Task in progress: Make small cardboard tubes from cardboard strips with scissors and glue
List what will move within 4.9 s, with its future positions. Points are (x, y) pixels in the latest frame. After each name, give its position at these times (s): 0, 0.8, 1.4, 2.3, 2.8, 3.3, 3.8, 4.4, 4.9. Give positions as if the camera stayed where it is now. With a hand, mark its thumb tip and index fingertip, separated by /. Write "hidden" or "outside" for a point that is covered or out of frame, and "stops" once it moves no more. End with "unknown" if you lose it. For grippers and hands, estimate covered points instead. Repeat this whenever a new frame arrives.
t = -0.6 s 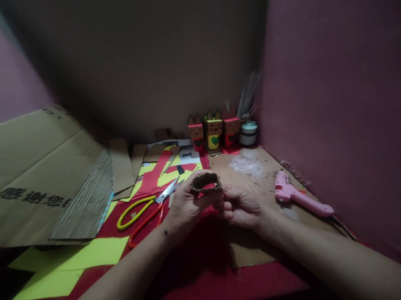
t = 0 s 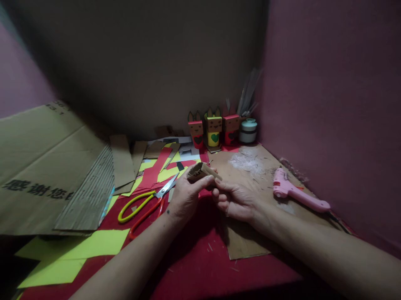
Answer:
left hand: (212, 176)/(210, 168) (202, 171)/(194, 159) (201, 172)/(201, 172) (202, 171)/(200, 173) (206, 174)/(208, 172) (205, 173)/(206, 170) (204, 171)/(204, 168) (204, 172)/(203, 170) (204, 174)/(204, 172)
right hand: (210, 182)/(213, 183) (212, 180)/(205, 180) (213, 180)/(203, 178) (213, 180)/(208, 178) (216, 178)/(213, 179) (219, 172)/(217, 179) (223, 171)/(222, 176) (215, 178)/(215, 178) (216, 180)/(215, 182)

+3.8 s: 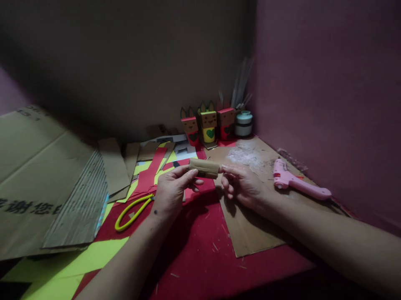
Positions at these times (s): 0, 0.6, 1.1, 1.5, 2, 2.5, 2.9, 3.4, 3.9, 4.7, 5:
curled brown cardboard strip: (204, 168) (205, 168) (209, 169) (211, 167) (209, 167) (208, 170) (208, 169) (205, 169) (196, 166) (211, 174) (212, 173)
left hand: (202, 170)/(201, 166) (201, 170)/(201, 168) (202, 173)/(202, 170) (205, 176)/(197, 162) (203, 173)/(198, 165) (203, 171)/(199, 168) (202, 171)/(196, 168) (203, 172)/(201, 170) (190, 168)/(188, 166) (211, 179)/(212, 180) (206, 178)/(207, 183)
right hand: (221, 167)/(220, 173) (213, 175)/(214, 176) (215, 177)/(215, 180) (217, 170)/(227, 183) (218, 169)/(227, 182) (215, 173)/(225, 188) (212, 178)/(213, 181) (215, 173)/(221, 185) (224, 161)/(221, 165) (214, 182)/(210, 168) (215, 187)/(211, 165)

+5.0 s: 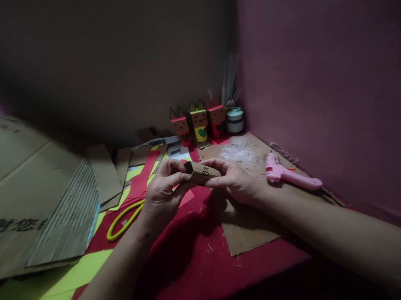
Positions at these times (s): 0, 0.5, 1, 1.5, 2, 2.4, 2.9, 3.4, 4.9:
curled brown cardboard strip: (202, 173) (200, 174) (198, 175) (198, 173) (193, 170) (202, 179) (207, 187) (210, 180) (197, 188)
left hand: (196, 179)/(197, 184) (194, 182)/(193, 183) (191, 183)/(190, 184) (191, 178)/(192, 174) (185, 178)/(189, 182) (198, 185)/(200, 190) (208, 194)/(210, 200) (192, 177)/(195, 171) (194, 180)/(194, 174)
right hand: (205, 187)/(201, 165) (205, 187)/(199, 169) (206, 181)/(202, 167) (210, 178)/(209, 164) (210, 178)/(209, 165) (204, 195)/(196, 164) (203, 204)/(197, 187) (207, 206)/(203, 194) (205, 184)/(213, 184)

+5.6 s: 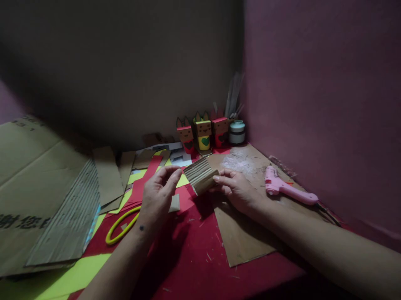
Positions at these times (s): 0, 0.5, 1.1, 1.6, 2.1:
curled brown cardboard strip: (202, 176) (197, 173) (199, 177) (195, 176) (193, 174)
pink hot glue gun: (286, 188) (286, 188) (276, 180) (267, 161) (221, 202)
left hand: (184, 171)/(182, 172) (197, 179)/(197, 180) (203, 183)/(202, 176) (199, 181)/(199, 176) (194, 177)/(197, 179)
right hand: (213, 179)/(217, 178) (227, 172)/(228, 161) (282, 189)/(274, 174) (258, 179)/(242, 150) (223, 213)/(209, 200)

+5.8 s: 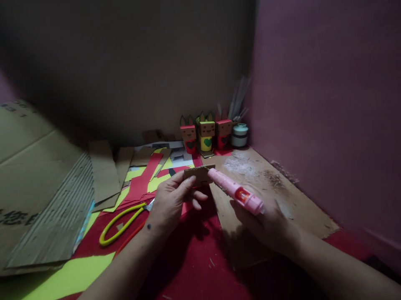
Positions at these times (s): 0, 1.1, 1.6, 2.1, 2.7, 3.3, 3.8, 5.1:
curled brown cardboard strip: (199, 175) (196, 173) (196, 174) (196, 174) (193, 167) (198, 168) (212, 176) (210, 189)
pink hot glue gun: hidden hidden (241, 190) (239, 190) (278, 182) (280, 190) (291, 196) (291, 196)
left hand: (199, 176)/(203, 172) (196, 175)/(197, 177) (196, 175)/(197, 176) (196, 174)/(198, 172) (194, 173)/(195, 165) (197, 177)/(201, 171) (207, 186)/(214, 185) (209, 189)/(209, 189)

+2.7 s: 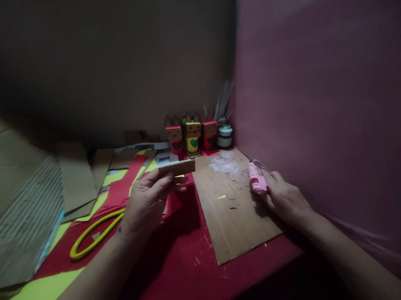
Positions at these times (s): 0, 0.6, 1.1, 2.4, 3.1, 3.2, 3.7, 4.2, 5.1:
curled brown cardboard strip: (177, 168) (183, 169) (197, 177) (196, 190) (196, 191) (196, 190) (195, 190) (193, 189) (197, 190)
pink hot glue gun: (258, 180) (260, 186) (269, 192) stops
left hand: (179, 174)/(180, 166) (181, 178)/(185, 171) (192, 186)/(199, 185) (194, 189)/(194, 189) (194, 189)/(195, 189) (194, 189)/(194, 188) (189, 190)/(190, 189) (188, 188)/(187, 186) (193, 189)/(193, 191)
right hand: (262, 187)/(259, 172) (269, 189)/(258, 171) (206, 183)/(202, 171) (207, 193)/(194, 176) (208, 195)/(192, 180) (210, 197)/(192, 179) (207, 196)/(192, 175) (206, 197)/(192, 174) (209, 188)/(199, 178)

